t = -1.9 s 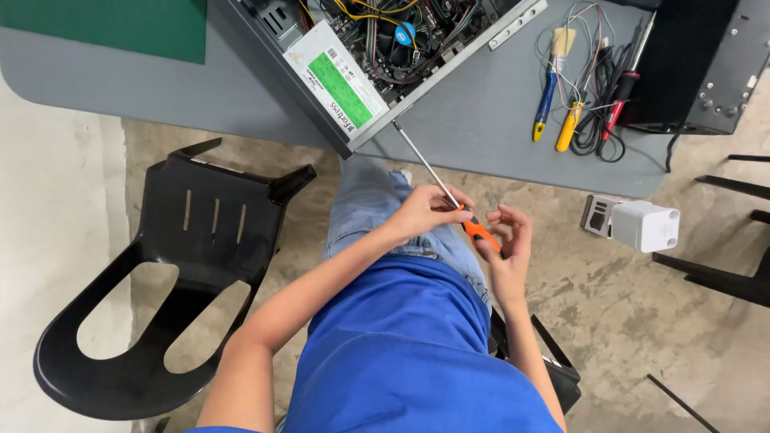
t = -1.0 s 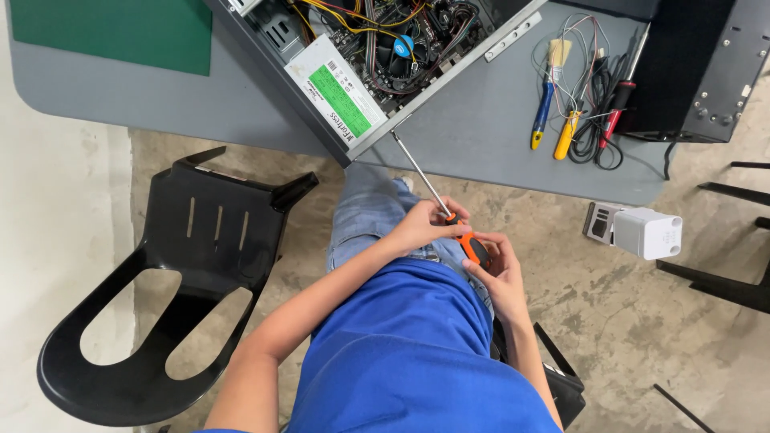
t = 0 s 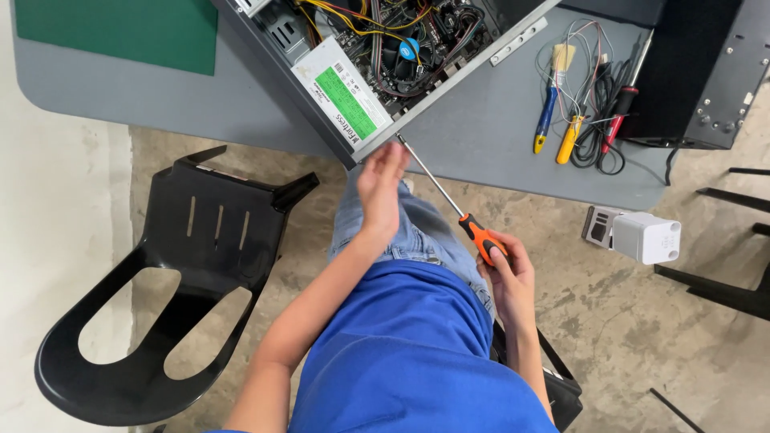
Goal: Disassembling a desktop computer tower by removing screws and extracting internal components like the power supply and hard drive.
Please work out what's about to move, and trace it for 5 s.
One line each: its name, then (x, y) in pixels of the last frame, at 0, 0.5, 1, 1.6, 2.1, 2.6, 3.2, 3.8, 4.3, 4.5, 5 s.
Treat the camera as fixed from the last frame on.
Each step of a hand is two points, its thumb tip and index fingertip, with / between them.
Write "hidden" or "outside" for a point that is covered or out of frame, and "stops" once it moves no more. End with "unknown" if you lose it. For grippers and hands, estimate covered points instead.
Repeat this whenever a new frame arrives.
orange and black screwdriver: (474, 229) (479, 231) (473, 237) (470, 236) (470, 236) (467, 234) (476, 229) (493, 220) (485, 228) (480, 232) (476, 236)
left hand: (395, 147)/(391, 146) (398, 138)/(397, 142) (388, 145)/(400, 137) (389, 154)/(399, 136) (384, 147)/(399, 136) (384, 144)/(398, 136) (390, 140)/(409, 127) (394, 139)/(410, 126) (399, 136)/(410, 129) (396, 136)/(408, 134) (398, 136)/(401, 145)
right hand: (494, 249)/(490, 232) (487, 257)/(495, 243) (493, 259)/(488, 239) (496, 256)/(486, 238) (495, 254)/(484, 240) (491, 246)/(474, 241) (521, 237)/(495, 218) (543, 232)/(525, 215) (507, 253)/(518, 221) (484, 257)/(499, 236) (474, 262)/(488, 237)

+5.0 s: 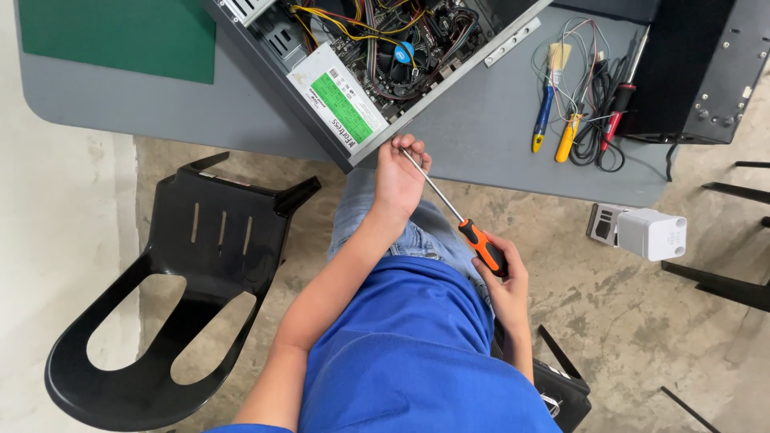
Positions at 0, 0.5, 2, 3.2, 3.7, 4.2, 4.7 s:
orange and black screwdriver: (473, 233) (499, 247) (449, 246) (445, 247) (445, 247) (442, 257) (476, 250)
open desktop computer tower: (366, 51) (366, 51) (366, 51) (366, 51) (366, 51) (351, 21) outside
small metal screw: (398, 148) (435, 146) (478, 121) stops
left hand: (394, 136)/(397, 144) (437, 145)/(435, 147) (344, 174)/(349, 143) (356, 174)/(359, 146) (354, 174)/(359, 146) (357, 175)/(354, 152) (381, 193)/(381, 168)
right hand: (472, 259)/(485, 234) (495, 271)/(510, 250) (444, 259)/(449, 250) (438, 259)/(443, 250) (441, 257)/(440, 253) (453, 268)/(444, 256) (482, 255)/(480, 260)

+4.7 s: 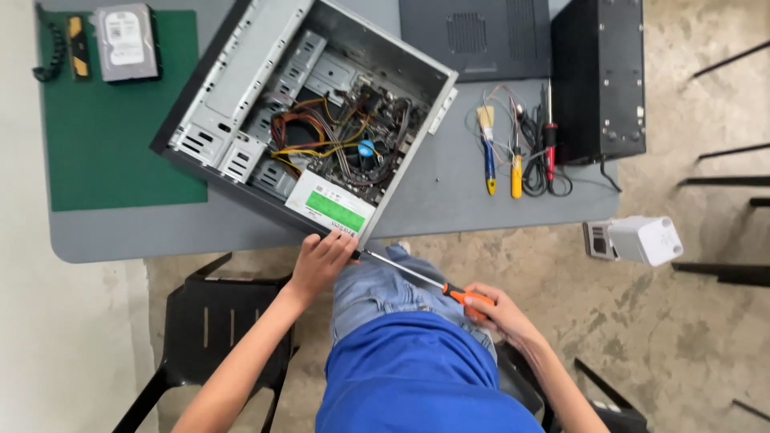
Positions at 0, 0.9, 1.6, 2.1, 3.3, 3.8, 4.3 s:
orange and black screwdriver: (458, 293) (471, 280) (472, 297) (476, 279) (493, 290) (474, 277) (470, 277)
open desktop computer tower: (307, 118) (306, 134) stops
left hand: (361, 262)/(356, 241) (356, 264)/(365, 238) (411, 303)/(405, 298) (357, 262)/(376, 238) (371, 246)/(375, 244) stops
right hand: (464, 298)/(465, 302) (480, 295)/(491, 285) (511, 295)/(489, 286) (490, 299)/(511, 281) (509, 290)/(491, 284) (489, 280)/(474, 276) (483, 277)/(470, 275)

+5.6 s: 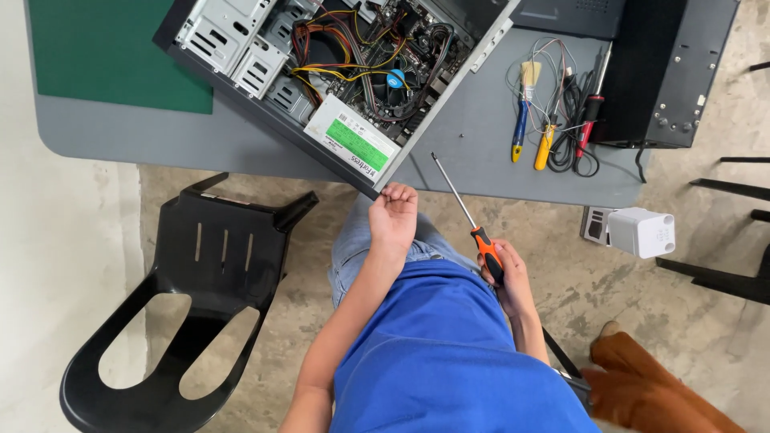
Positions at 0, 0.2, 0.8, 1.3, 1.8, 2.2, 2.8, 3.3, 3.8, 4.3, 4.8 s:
orange and black screwdriver: (484, 243) (483, 243) (481, 240) (481, 240) (483, 238) (480, 236) (485, 236) (487, 234) (485, 231) (510, 263) (507, 284)
small metal screw: hidden hidden hidden hidden hidden hidden hidden hidden (408, 202) (460, 132) (469, 132)
left hand: (385, 188)/(384, 192) (384, 190)/(385, 189) (384, 190)/(386, 195) (386, 190)/(384, 193) (391, 188)/(381, 198) (387, 194)/(384, 193) (386, 192)/(385, 195) (385, 193)/(383, 191) (409, 187)/(407, 196) (467, 136)/(460, 133) (472, 137)/(465, 129)
right hand: (497, 245)/(484, 240) (497, 246)/(484, 241) (493, 242)/(480, 238) (494, 242)/(481, 238) (497, 241)/(483, 237) (495, 239)/(482, 235) (500, 240)/(487, 236) (501, 237)/(488, 233) (499, 235)/(486, 231) (521, 275)/(511, 268) (518, 294)/(507, 285)

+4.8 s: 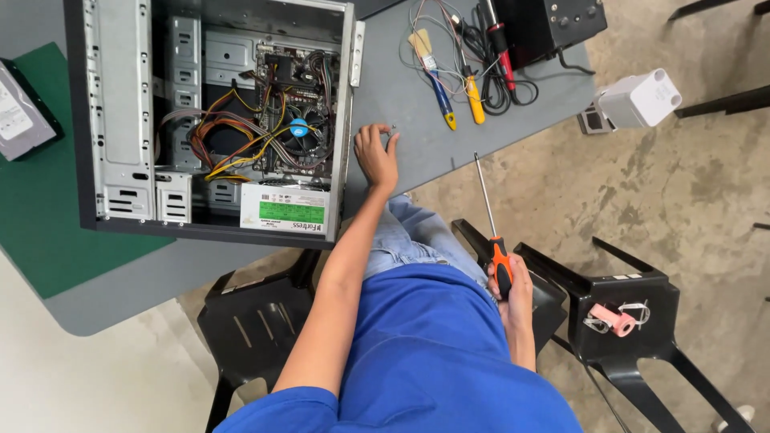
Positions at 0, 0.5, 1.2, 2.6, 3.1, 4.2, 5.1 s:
orange and black screwdriver: (499, 253) (444, 225) (430, 218) (430, 217) (430, 205) (430, 204) (435, 195)
left hand: (399, 135)/(387, 132) (391, 216)/(373, 186) (338, 214)/(284, 184) (338, 216)/(285, 186) (337, 219)/(284, 190) (337, 221)/(283, 192) (433, 181)/(430, 185)
right hand: (514, 257)/(501, 253) (436, 239)/(442, 219) (428, 228)/(429, 216) (432, 213)/(428, 214) (429, 202)/(426, 208) (445, 221)/(435, 204) (469, 174)/(454, 167)

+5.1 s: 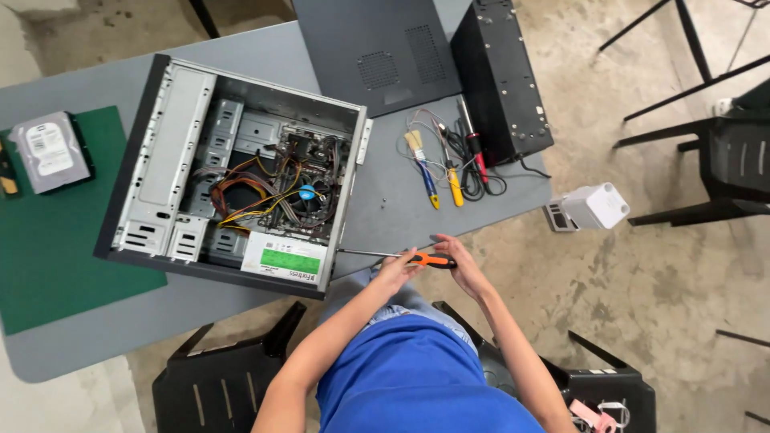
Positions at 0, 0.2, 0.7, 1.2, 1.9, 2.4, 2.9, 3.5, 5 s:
orange and black screwdriver: (419, 257) (420, 256) (421, 250) (419, 242) (417, 253) (421, 257) (414, 256) (417, 255) (364, 258)
left hand: (417, 246)/(415, 251) (418, 254)/(417, 245) (412, 248)/(411, 241) (406, 243)/(403, 234) (411, 249)/(408, 242) (415, 247)/(412, 244) (414, 251)/(408, 239) (403, 251)/(400, 248) (373, 259)/(364, 276)
right hand: (449, 238)/(436, 233) (440, 246)/(435, 257) (438, 234)/(434, 246) (434, 219)/(433, 242) (428, 241)/(429, 250) (430, 247)/(429, 258) (422, 257)/(417, 249) (425, 255)/(422, 250) (348, 244)/(348, 246)

